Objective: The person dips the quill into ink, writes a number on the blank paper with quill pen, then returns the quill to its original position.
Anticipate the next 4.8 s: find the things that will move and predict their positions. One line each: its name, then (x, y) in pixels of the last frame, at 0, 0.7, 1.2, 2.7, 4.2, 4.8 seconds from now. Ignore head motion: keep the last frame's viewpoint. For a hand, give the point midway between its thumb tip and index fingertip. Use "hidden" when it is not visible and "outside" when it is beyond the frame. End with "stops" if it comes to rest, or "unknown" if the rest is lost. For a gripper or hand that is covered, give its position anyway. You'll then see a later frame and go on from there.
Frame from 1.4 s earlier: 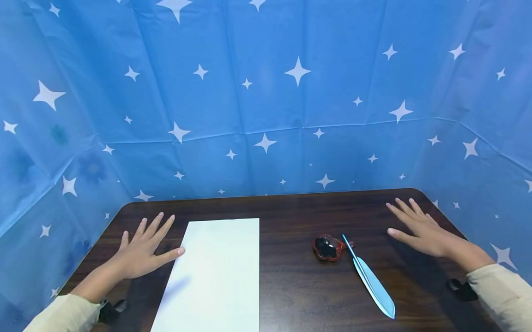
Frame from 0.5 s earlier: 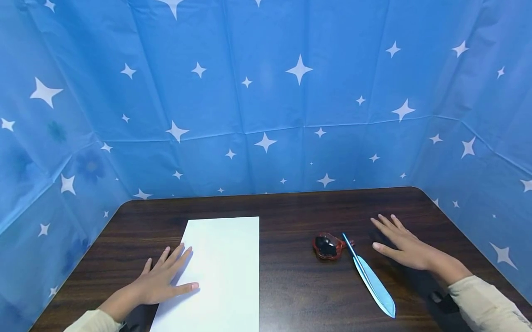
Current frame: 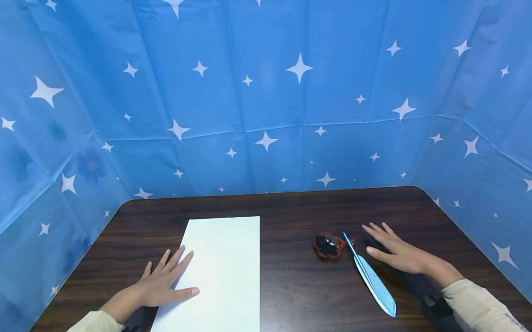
blue feather quill pen: (371, 278) (371, 278) (371, 278) (365, 275) (386, 234) (372, 224)
right hand: (353, 232) (345, 236) (341, 240) (339, 244) (336, 231) (325, 234)

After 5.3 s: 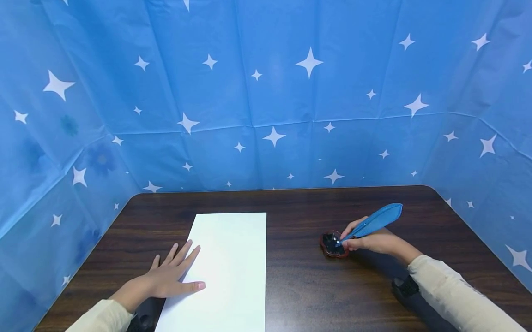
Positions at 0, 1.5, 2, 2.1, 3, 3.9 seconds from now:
blue feather quill pen: (373, 222) (368, 219) (368, 220) (367, 221) (364, 219) (362, 219)

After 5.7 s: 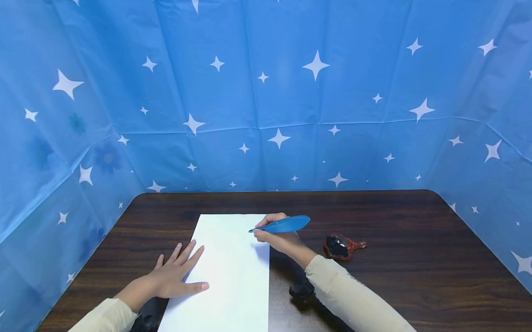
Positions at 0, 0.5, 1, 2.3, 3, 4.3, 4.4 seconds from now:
blue feather quill pen: (282, 225) (267, 227) (262, 229) (259, 232) (249, 236) (250, 244) (251, 245)
right hand: (250, 225) (239, 228) (238, 229) (238, 231) (227, 239) (224, 260) (225, 261)

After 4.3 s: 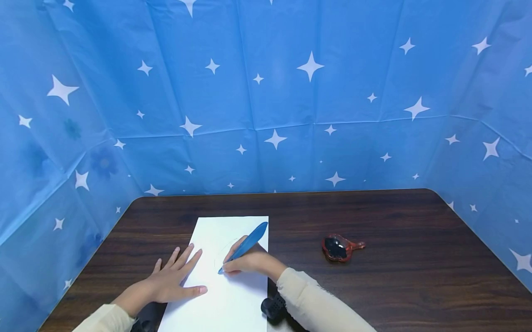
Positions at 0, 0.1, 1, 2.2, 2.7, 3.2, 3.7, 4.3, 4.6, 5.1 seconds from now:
blue feather quill pen: (247, 244) (248, 245) (262, 242) (264, 236) (256, 237) (246, 244) (241, 247) (241, 247) (242, 245) (261, 228)
right hand: (221, 260) (223, 261) (237, 259) (239, 244) (233, 247) (225, 252) (220, 257) (219, 258) (219, 256) (233, 237)

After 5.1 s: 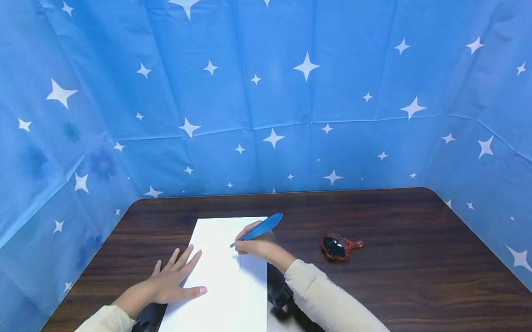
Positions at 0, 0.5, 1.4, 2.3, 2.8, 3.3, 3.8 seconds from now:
blue feather quill pen: (259, 230) (287, 219) (361, 208) (374, 237) (373, 250) (379, 253) (381, 265)
right hand: (232, 238) (254, 223) (316, 212) (349, 208) (354, 212) (353, 216) (347, 232)

